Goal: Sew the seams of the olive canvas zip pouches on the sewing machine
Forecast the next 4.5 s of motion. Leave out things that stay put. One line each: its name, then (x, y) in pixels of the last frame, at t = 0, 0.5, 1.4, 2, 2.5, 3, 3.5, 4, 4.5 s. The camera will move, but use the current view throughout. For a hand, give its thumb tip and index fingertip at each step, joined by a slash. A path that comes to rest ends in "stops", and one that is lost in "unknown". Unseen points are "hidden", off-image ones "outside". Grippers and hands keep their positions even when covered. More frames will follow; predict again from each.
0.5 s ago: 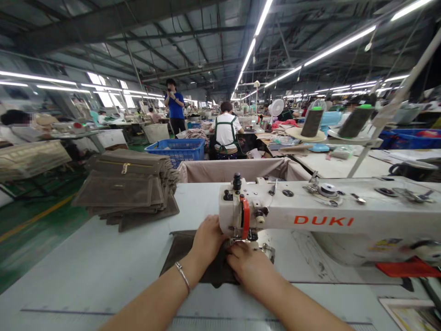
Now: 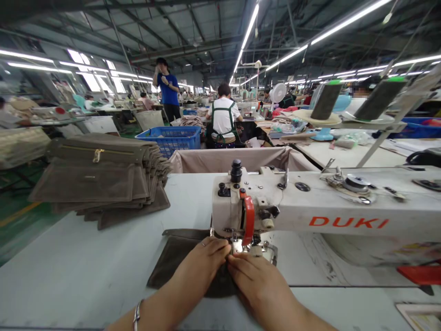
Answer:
olive canvas zip pouch: (193, 263) (192, 261) (193, 260) (194, 260) (194, 258) (194, 263) (195, 261) (196, 252) (197, 242)
left hand: (221, 260)/(235, 253) (220, 258)/(234, 253) (226, 256)/(236, 251) (227, 261)/(236, 253) (210, 292)/(232, 271) (221, 286)/(234, 277) (222, 284)/(242, 276) (227, 279)/(240, 272) (228, 272)/(239, 263)
right hand: (234, 276)/(225, 268) (237, 275)/(226, 267) (241, 279)/(227, 268) (254, 288)/(229, 274) (252, 255)/(253, 253) (250, 298)/(241, 294) (244, 306)/(233, 307) (241, 300)/(230, 298) (244, 292)/(229, 283)

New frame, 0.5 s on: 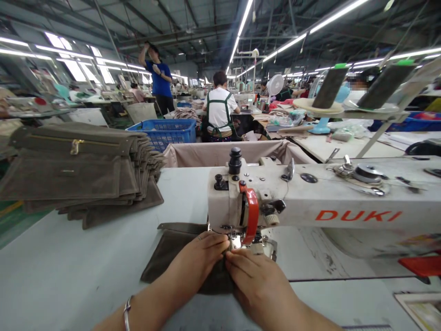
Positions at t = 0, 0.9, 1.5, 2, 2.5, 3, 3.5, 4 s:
olive canvas zip pouch: (187, 258) (188, 258) (190, 258) (189, 255) (190, 261) (190, 260) (191, 249) (193, 239)
left hand: (217, 254)/(232, 248) (224, 253)/(234, 247) (224, 257)/(234, 248) (207, 290)/(230, 268) (219, 284)/(232, 274) (219, 282)/(241, 272) (225, 276)/(238, 269) (226, 269)/(237, 259)
right hand: (235, 272)/(224, 264) (239, 276)/(225, 265) (254, 285)/(227, 271) (251, 250)/(251, 248) (250, 295)/(239, 292) (243, 305)/(231, 306) (240, 298)/(228, 296) (243, 289)/(227, 281)

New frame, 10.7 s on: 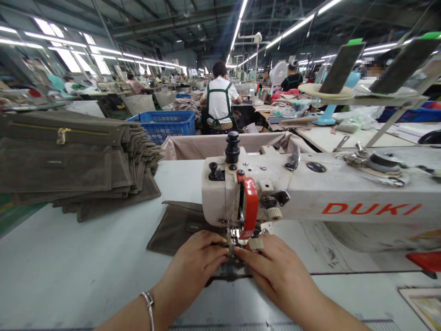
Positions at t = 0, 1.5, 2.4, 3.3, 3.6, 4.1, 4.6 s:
olive canvas zip pouch: (189, 231) (189, 233) (190, 234) (191, 214) (191, 212) (191, 212) (191, 300)
metal thread snips: hidden hidden (260, 309) (248, 283) (248, 284) (247, 286) (242, 290)
right hand: (251, 261)/(236, 253) (254, 267)/(241, 261) (259, 293)/(228, 267) (253, 271)/(232, 241) (252, 271)/(232, 244) (251, 269)/(232, 246) (258, 278)/(228, 250)

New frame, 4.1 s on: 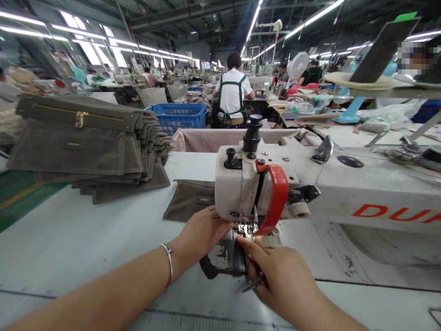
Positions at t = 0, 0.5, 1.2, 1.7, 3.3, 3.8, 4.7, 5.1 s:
olive canvas zip pouch: (198, 203) (196, 290) (200, 290) (202, 288) (204, 284) (207, 258) (209, 250) (209, 252)
metal thread snips: (253, 283) (248, 287) (247, 283) (248, 281) hidden hidden outside outside
left hand: (229, 224)/(232, 229) (220, 242)/(234, 245) (221, 239)/(236, 243) (230, 253)/(244, 246) (213, 323)/(237, 305) (220, 310)/(241, 280) (225, 304)/(236, 314) (228, 309)/(242, 308)
right hand: (258, 267)/(239, 241) (265, 277)/(235, 245) (260, 275)/(234, 246) (265, 279)/(237, 247) unknown

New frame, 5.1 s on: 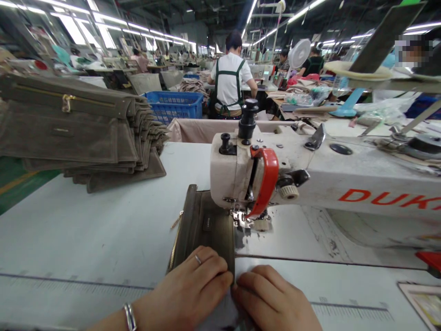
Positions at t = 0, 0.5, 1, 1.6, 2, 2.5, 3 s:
olive canvas zip pouch: (205, 236) (204, 223) (207, 204) (204, 186) (204, 184) (194, 256) (197, 251)
metal thread snips: (245, 323) (242, 297) (244, 275) (245, 252) (243, 250) (251, 266) hidden
left hand: (222, 285)/(235, 284) (223, 267)/(235, 273) (223, 244)/(232, 245) (224, 215)/(228, 223) (224, 216)/(230, 217) (211, 254)/(235, 241) (219, 239)/(233, 242)
right hand: (247, 301)/(234, 297) (246, 280)/(231, 270) (257, 271)/(229, 243) (247, 247)/(232, 225) (248, 246)/(233, 226) (257, 261)/(232, 243) (248, 276)/(232, 263)

